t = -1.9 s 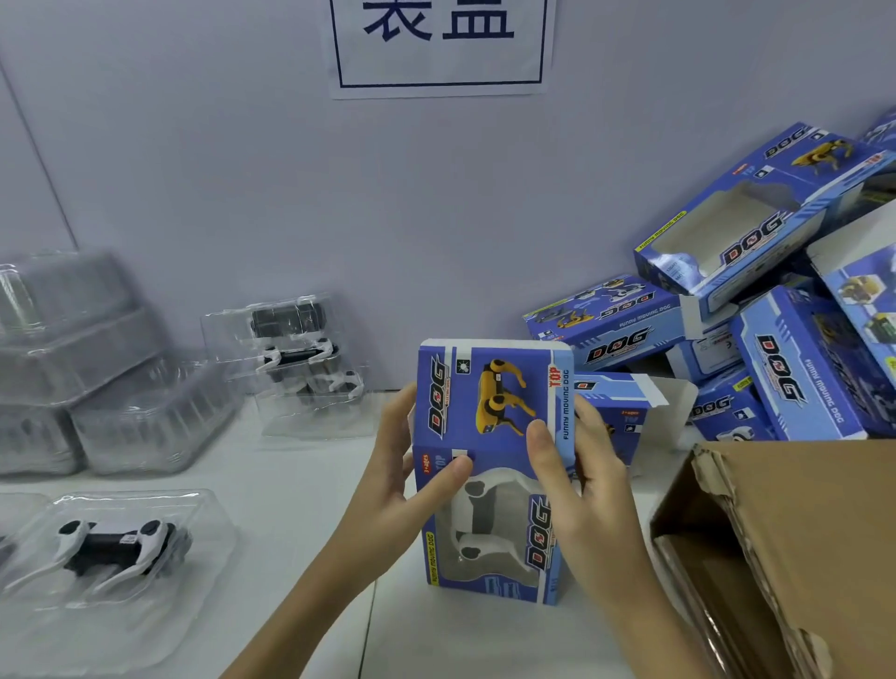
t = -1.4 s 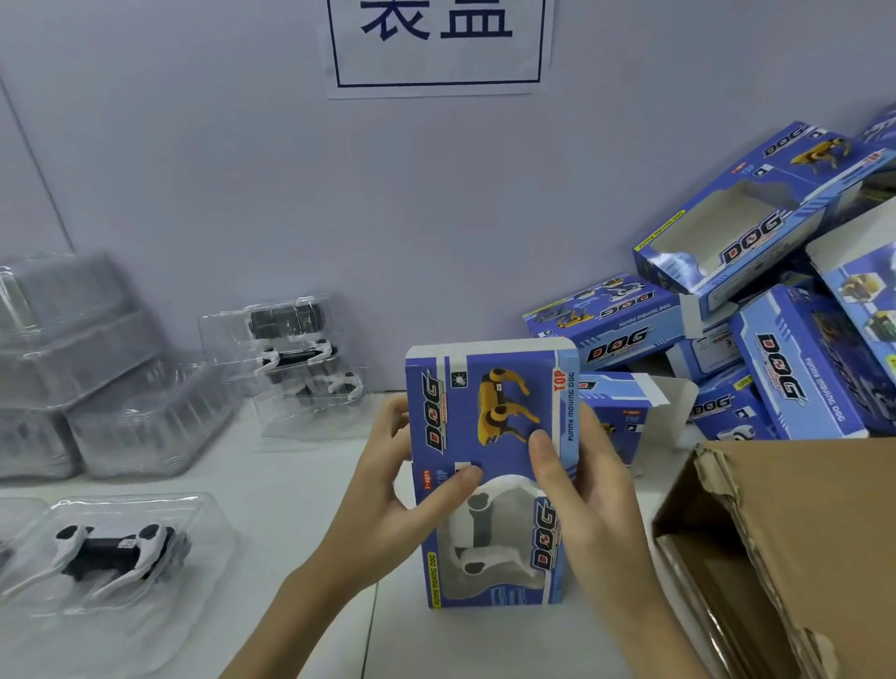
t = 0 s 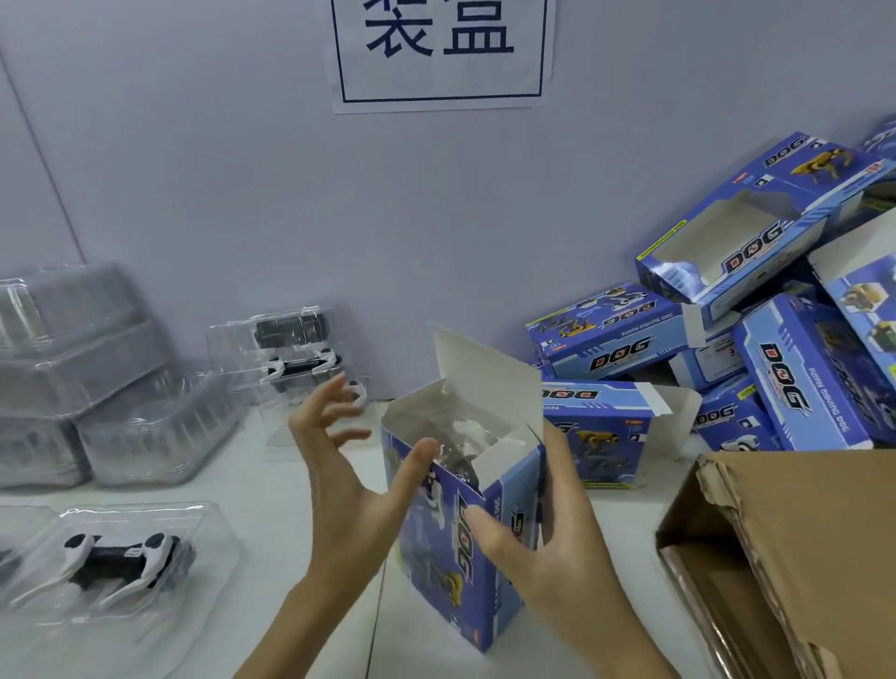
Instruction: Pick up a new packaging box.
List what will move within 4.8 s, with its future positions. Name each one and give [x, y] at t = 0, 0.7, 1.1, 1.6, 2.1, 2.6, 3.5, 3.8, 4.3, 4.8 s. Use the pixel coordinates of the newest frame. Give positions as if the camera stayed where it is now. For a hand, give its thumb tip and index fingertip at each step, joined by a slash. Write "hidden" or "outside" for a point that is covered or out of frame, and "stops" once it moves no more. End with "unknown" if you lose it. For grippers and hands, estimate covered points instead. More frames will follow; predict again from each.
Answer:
blue DOG toy box: [465, 525] [490, 526] [491, 525] [492, 521] [481, 518] [481, 514] [482, 514] [481, 512] [482, 512] [446, 474]
left hand: [427, 437]/[351, 379] [464, 465]/[472, 458] [438, 436]/[413, 421] [444, 447]/[454, 429] [456, 455]/[442, 445] [464, 455]/[456, 407] [457, 452]/[466, 430] [462, 450]/[466, 433] [461, 475]/[460, 422] [528, 534]/[563, 513]
right hand: [459, 526]/[536, 405] [555, 470]/[517, 421] [545, 446]/[548, 423] [557, 449]/[553, 406] [516, 464]/[529, 441] [526, 463]/[545, 436] [566, 452]/[573, 437] [534, 459]/[546, 446] [533, 465]/[541, 449] [529, 450]/[517, 451]

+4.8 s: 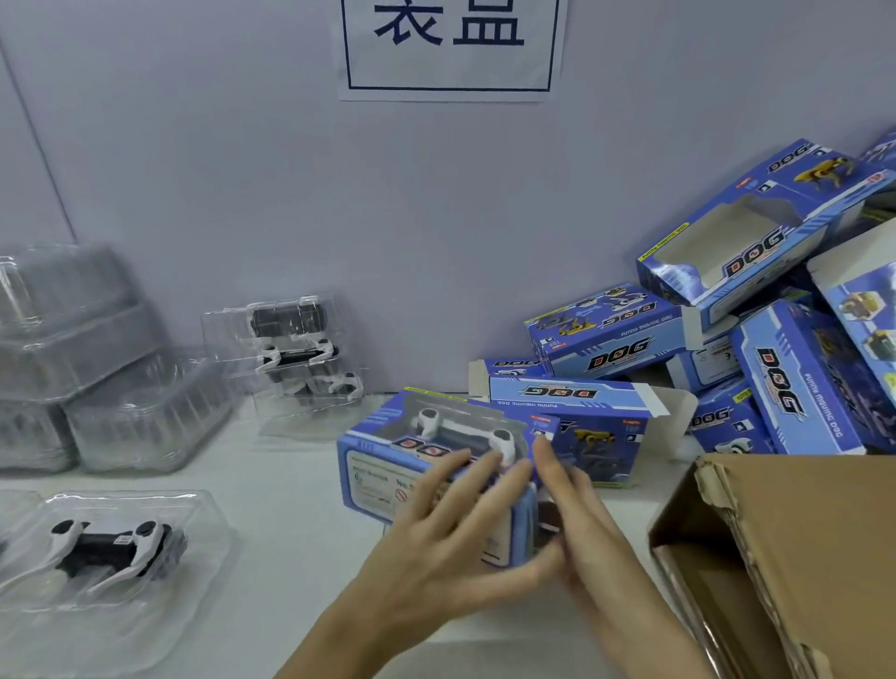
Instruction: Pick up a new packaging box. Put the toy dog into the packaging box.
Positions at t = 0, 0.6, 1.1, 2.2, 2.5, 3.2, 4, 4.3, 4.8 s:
blue DOG toy box: [445, 469] [474, 450] [487, 399] hidden hidden hidden hidden hidden hidden
blue DOG toy box: [585, 424] [585, 424] [585, 424] [555, 426] [558, 431] [423, 482] [497, 477] [512, 479] [558, 442]
toy dog in clear plastic tray: [106, 556] [106, 556] [106, 556] [106, 556] [106, 556] [106, 556] [106, 556] [106, 556] [396, 563]
left hand: [526, 531]/[562, 511] [402, 428]/[402, 415] [306, 381]/[379, 380] [384, 424]/[424, 457] [401, 440]/[425, 460] [392, 416]/[441, 446] [505, 489]/[445, 382] [513, 482]/[479, 392] [422, 676]/[469, 484]
right hand: [531, 447]/[516, 448] [532, 467]/[556, 409] [550, 441]/[567, 403] [510, 456]/[540, 348] [514, 454]/[547, 369] [455, 503]/[455, 400] [584, 416]/[562, 389] [594, 413]/[567, 393] [624, 406]/[651, 393]

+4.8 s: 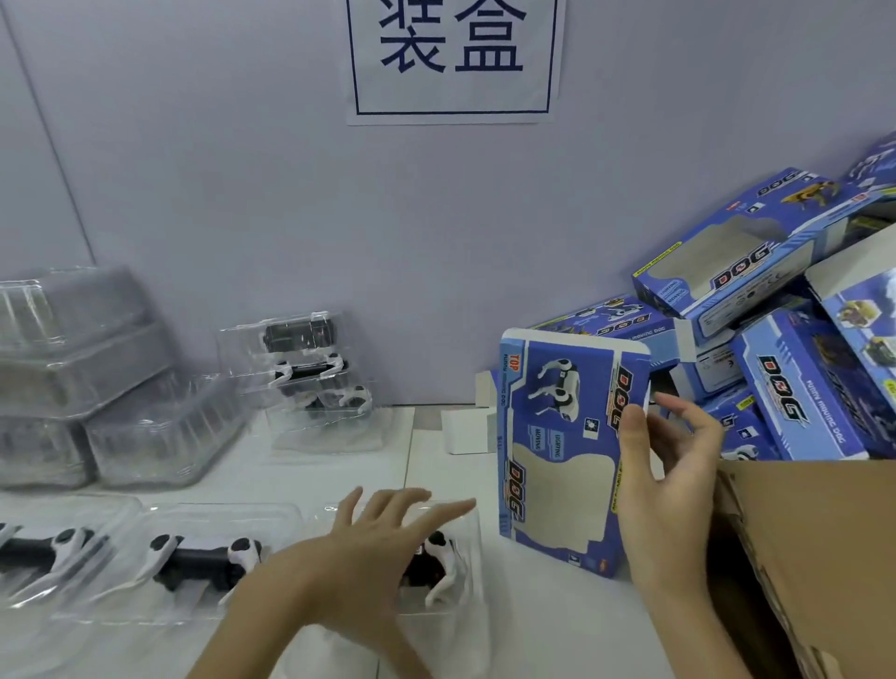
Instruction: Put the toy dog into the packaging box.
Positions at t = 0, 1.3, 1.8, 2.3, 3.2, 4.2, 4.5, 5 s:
blue DOG toy box: [567, 451] [582, 407] [582, 407] [567, 442] [510, 504] stops
toy dog in clear plastic tray: [413, 571] [485, 550] [550, 446] [682, 337] [539, 299] [508, 333] [508, 327] [527, 335]
left hand: outside/[481, 494] [504, 570]/[566, 497] unknown
right hand: [629, 416]/[656, 402] [498, 602]/[472, 501] [574, 498]/[555, 401] [776, 359]/[651, 325] [529, 310]/[500, 327] [537, 447]/[536, 361] [608, 350]/[556, 347] [598, 413]/[578, 419]

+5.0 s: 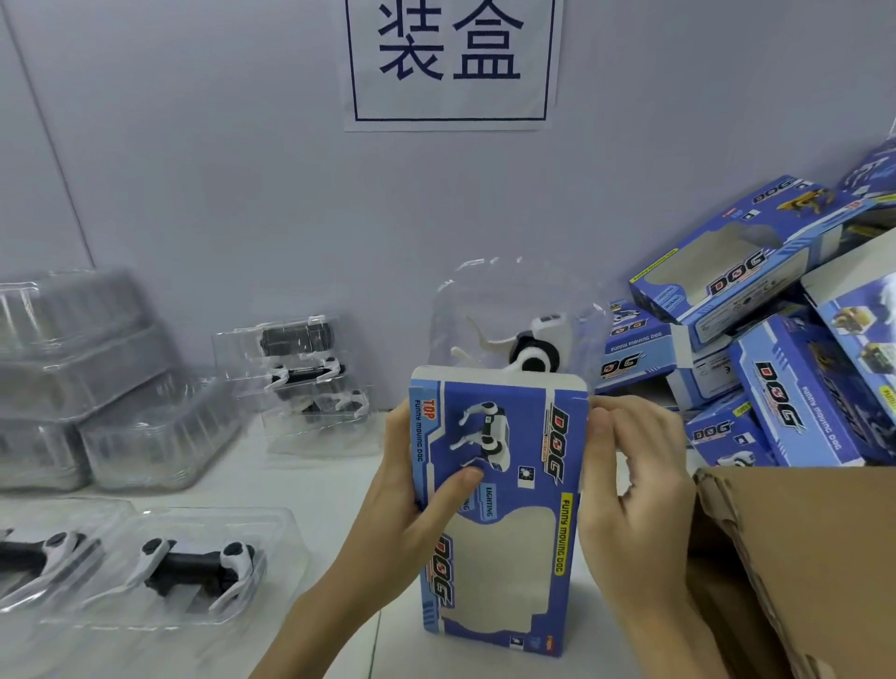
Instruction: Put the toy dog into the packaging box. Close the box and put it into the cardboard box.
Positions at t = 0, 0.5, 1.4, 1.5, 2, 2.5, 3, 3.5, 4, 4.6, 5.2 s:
blue DOG toy box: [497, 511] [495, 510] [492, 507] [495, 506] [494, 499] [477, 507] [492, 521] [498, 530] stops
toy dog in clear plastic tray: [521, 339] [509, 353] [492, 552] [497, 557] [496, 560] [491, 497] [488, 446] [497, 461] hidden hidden hidden
left hand: [478, 457]/[449, 413] [475, 464]/[439, 412] [472, 460]/[429, 405] [472, 466]/[454, 411] [469, 472]/[482, 430] [501, 500]/[463, 408] [450, 473]/[412, 397] [454, 480]/[461, 450] [459, 469]/[429, 411] [461, 462]/[457, 457] [471, 463]/[458, 455]
right hand: [591, 417]/[572, 423] [603, 417]/[585, 395] [587, 420]/[551, 407] [571, 417]/[540, 416] [532, 437]/[513, 417] [507, 459]/[543, 392] [551, 460]/[568, 377] [568, 440]/[541, 453] [576, 435]/[574, 416] [561, 441]/[540, 419] [563, 439]/[533, 423]

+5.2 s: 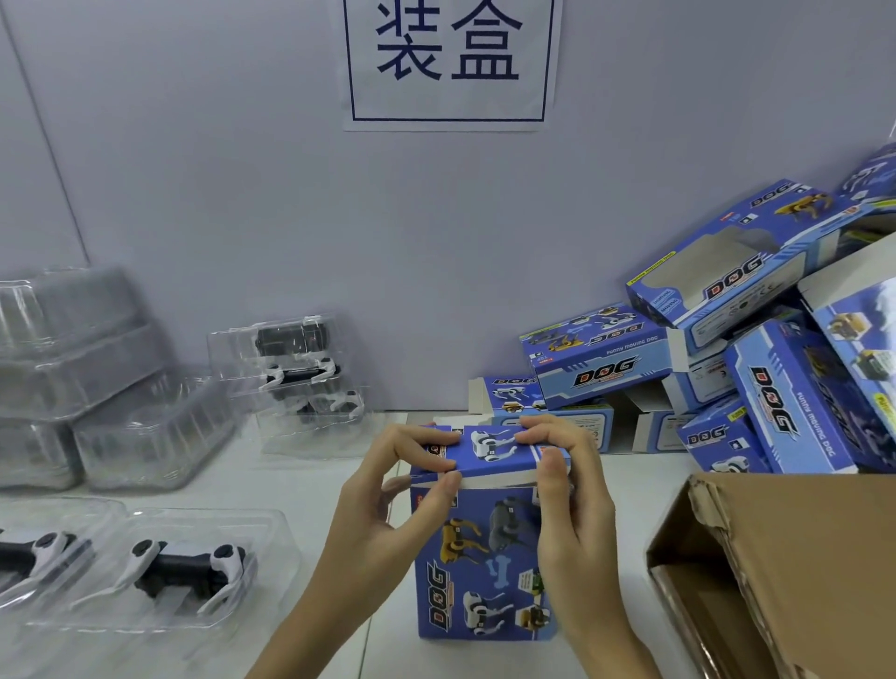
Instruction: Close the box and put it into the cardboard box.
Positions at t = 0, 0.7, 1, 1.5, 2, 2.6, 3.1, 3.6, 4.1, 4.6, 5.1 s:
blue DOG toy box: [486, 536] [487, 529] [484, 528] [473, 528] [475, 526] [455, 511] [474, 466] [458, 485] [444, 483] [622, 349] hidden
toy dog in clear plastic tray: hidden hidden hidden hidden hidden hidden hidden [459, 475] [451, 470] [625, 338] hidden
left hand: [459, 470]/[448, 460] [455, 466]/[455, 443] [452, 469]/[450, 440] [433, 462]/[441, 455] [450, 479]/[446, 464] [402, 458]/[406, 436] [384, 429]/[404, 430] [395, 498]/[394, 460] [369, 465]/[380, 449] [333, 428]/[369, 448] [364, 437]/[394, 474]
right hand: [553, 446]/[524, 428] [534, 451]/[541, 462] [543, 464]/[538, 449] [548, 484]/[526, 459] [540, 489]/[528, 469] [573, 452]/[540, 487] [554, 456]/[523, 443] [531, 470]/[527, 421] [531, 466]/[539, 408] [673, 400]/[661, 433] outside/[853, 442]

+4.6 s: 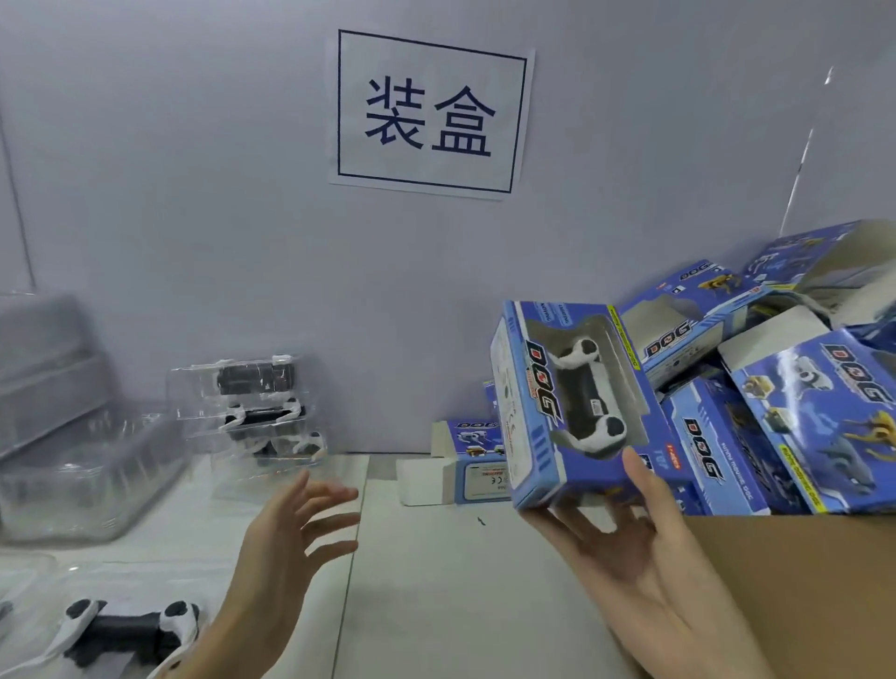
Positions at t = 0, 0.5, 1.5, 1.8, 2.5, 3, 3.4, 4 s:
blue DOG toy box: [555, 404] [555, 404] [550, 399] [526, 403] [441, 512] [411, 524] [471, 527] [457, 510]
left hand: [307, 473]/[342, 493] [338, 482]/[367, 520] [362, 509]/[380, 552] [360, 512]/[376, 548] [404, 520]/[389, 503] [399, 504]/[374, 482] [436, 528]/[416, 478] [458, 563]/[405, 481]
right hand: [628, 452]/[617, 480] [856, 491]/[764, 488] [547, 386]/[586, 422] [534, 375]/[524, 403] [485, 491]/[481, 477] [466, 509]/[478, 487] [485, 497]/[470, 492] [458, 543]/[485, 475]

